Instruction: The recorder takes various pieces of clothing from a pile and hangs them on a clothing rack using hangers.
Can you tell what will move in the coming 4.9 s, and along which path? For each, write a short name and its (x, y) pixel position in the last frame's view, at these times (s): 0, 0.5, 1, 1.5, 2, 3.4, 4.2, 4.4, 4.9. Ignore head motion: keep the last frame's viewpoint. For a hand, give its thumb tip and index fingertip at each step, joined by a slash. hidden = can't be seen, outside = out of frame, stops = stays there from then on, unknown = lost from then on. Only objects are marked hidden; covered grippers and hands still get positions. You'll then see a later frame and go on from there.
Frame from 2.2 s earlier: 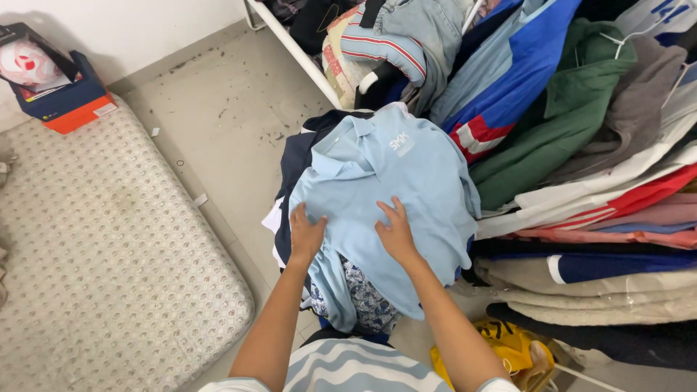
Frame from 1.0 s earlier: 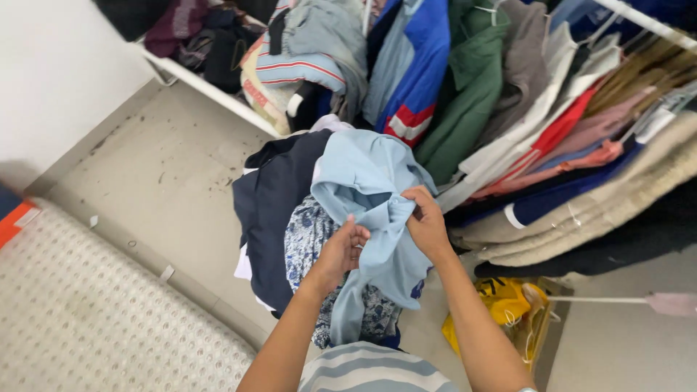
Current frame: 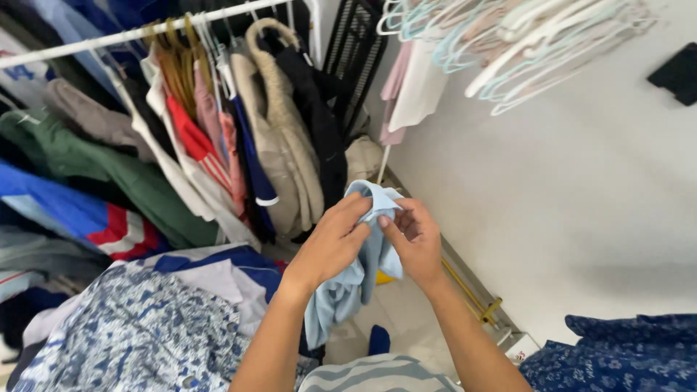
light blue polo shirt: (359, 256) (467, 227) (486, 217) (491, 203) (511, 214) (496, 256) (459, 227) (451, 220) (448, 216)
white wire hanger: hidden hidden (615, 84) (609, 78) (681, 80) (596, 194) (482, 223) (466, 209) (466, 195)
left hand: (364, 227)/(374, 207) (465, 169)/(465, 163) (513, 152)/(511, 133) (525, 152)/(528, 135) (544, 157)/(543, 146) (543, 225)/(527, 230) (465, 185)/(480, 154) (431, 161)/(442, 140) (432, 180)/(426, 166)
right hand: (381, 221)/(387, 207) (497, 206)/(496, 209) (522, 138)/(538, 109) (535, 133)/(557, 121) (596, 151)/(567, 160) (613, 226)/(587, 222) (508, 234)/(493, 240) (507, 225)/(498, 229) (478, 208)/(478, 206)

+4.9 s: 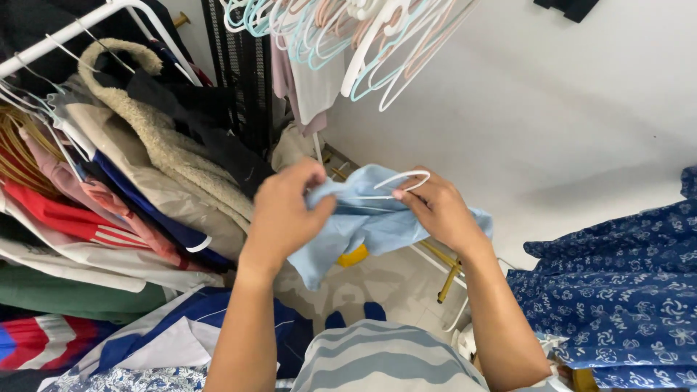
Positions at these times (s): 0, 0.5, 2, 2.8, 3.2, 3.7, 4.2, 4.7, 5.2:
light blue polo shirt: (365, 223) (377, 219) (354, 212) (374, 228) (496, 260) (693, 288) outside outside outside
white wire hanger: (376, 195) (386, 186) (345, 181) (368, 195) (466, 212) (681, 212) outside outside hidden
left hand: (332, 196)/(320, 182) (313, 199)/(309, 184) (296, 179)/(294, 174) (305, 181)/(293, 188) (415, 184)/(411, 166) (638, 266)/(583, 175) outside outside (444, 198)/(444, 179)
right hand: (395, 199)/(396, 195) (420, 176)/(420, 182) (441, 182)/(439, 176) (463, 219)/(459, 208) (567, 281)/(543, 269) (671, 347)/(677, 325) outside outside (478, 233)/(493, 207)

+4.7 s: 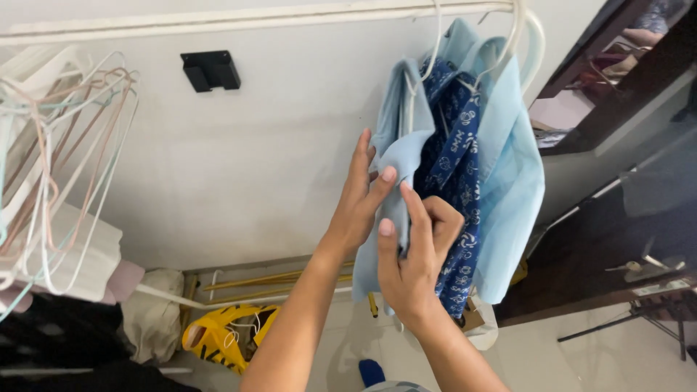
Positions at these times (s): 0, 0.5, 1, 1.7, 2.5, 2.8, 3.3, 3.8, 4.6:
light blue polo shirt: (394, 174) (349, 242) stops
left hand: (389, 170)/(364, 130) (190, 307)/(177, 291) outside outside outside outside outside outside outside
right hand: (389, 220)/(405, 189) (222, 322)/(198, 303) outside outside outside outside outside outside outside

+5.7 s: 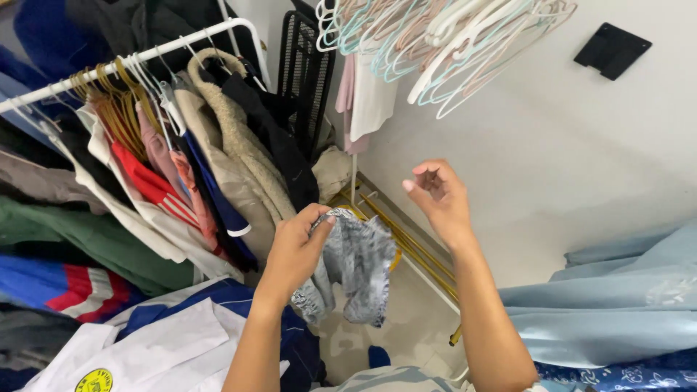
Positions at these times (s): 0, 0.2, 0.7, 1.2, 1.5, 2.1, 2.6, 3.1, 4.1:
blue and white patterned shirt: (354, 261) (360, 257) (433, 216) (459, 205) (455, 204) (448, 211) (422, 244) (348, 278) (257, 274)
pink wire hanger: hidden hidden (545, 59) (547, 68) (556, 72) (575, 89) (475, 194) (380, 209) (283, 253)
left hand: (332, 217)/(330, 214) (371, 199)/(370, 197) (441, 153)/(438, 151) (466, 141)/(460, 140) (470, 141)/(466, 142) (465, 151)/(461, 153) (434, 188)/(437, 176) (356, 192)/(357, 212) (227, 234)/(238, 209)
right hand: (402, 191)/(412, 176) (438, 157)/(444, 153) (470, 139)/(485, 118) (473, 128)/(472, 133) (497, 135)/(485, 143) (517, 167)/(510, 169) (472, 267)/(451, 272) (381, 268)/(381, 252) (325, 242)/(323, 239)

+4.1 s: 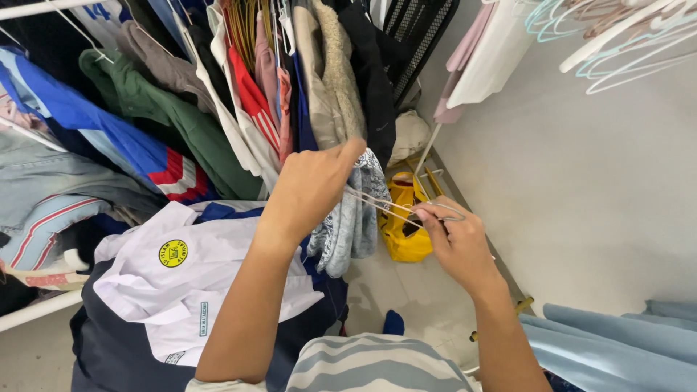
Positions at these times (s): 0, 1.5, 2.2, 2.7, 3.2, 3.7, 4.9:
blue and white patterned shirt: (351, 218) (365, 219) (382, 206) (400, 223) (409, 225) (381, 221) (401, 217)
pink wire hanger: (387, 207) (379, 203) (408, 169) (403, 190) (429, 169) (437, 174) (405, 187)
left hand: (336, 170)/(356, 150) (344, 183)/(349, 165) (377, 182)/(380, 170) (356, 185)/(361, 170) (368, 196)/(355, 178) (336, 195)/(333, 191) (370, 183)/(367, 177)
right hand: (421, 213)/(417, 210) (430, 192)/(430, 187) (410, 175)/(411, 150) (429, 156)/(417, 165) (446, 155)/(434, 168) (454, 150)/(442, 165) (459, 199)/(458, 190)

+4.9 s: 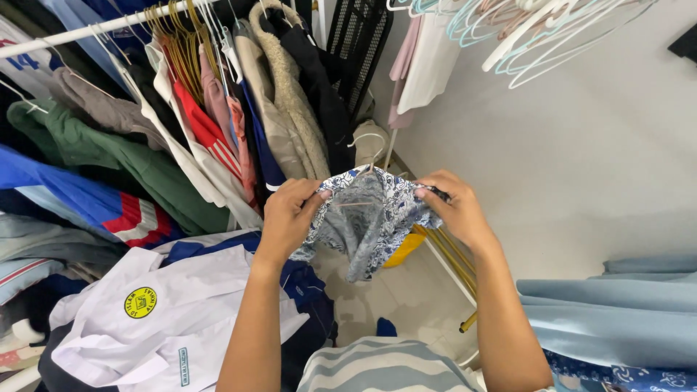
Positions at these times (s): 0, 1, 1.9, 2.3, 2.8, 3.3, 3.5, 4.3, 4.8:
blue and white patterned shirt: (365, 220) (420, 234) (677, 315) outside outside outside outside outside outside
pink wire hanger: (363, 191) (432, 196) outside outside outside outside outside hidden hidden
left hand: (328, 192)/(324, 187) (404, 183)/(404, 167) outside outside outside outside outside (513, 207)/(517, 194) (255, 254)/(256, 244)
right hand: (417, 193)/(415, 184) (492, 236)/(483, 229) outside outside outside outside outside (556, 233)/(566, 213) (304, 235)/(293, 219)

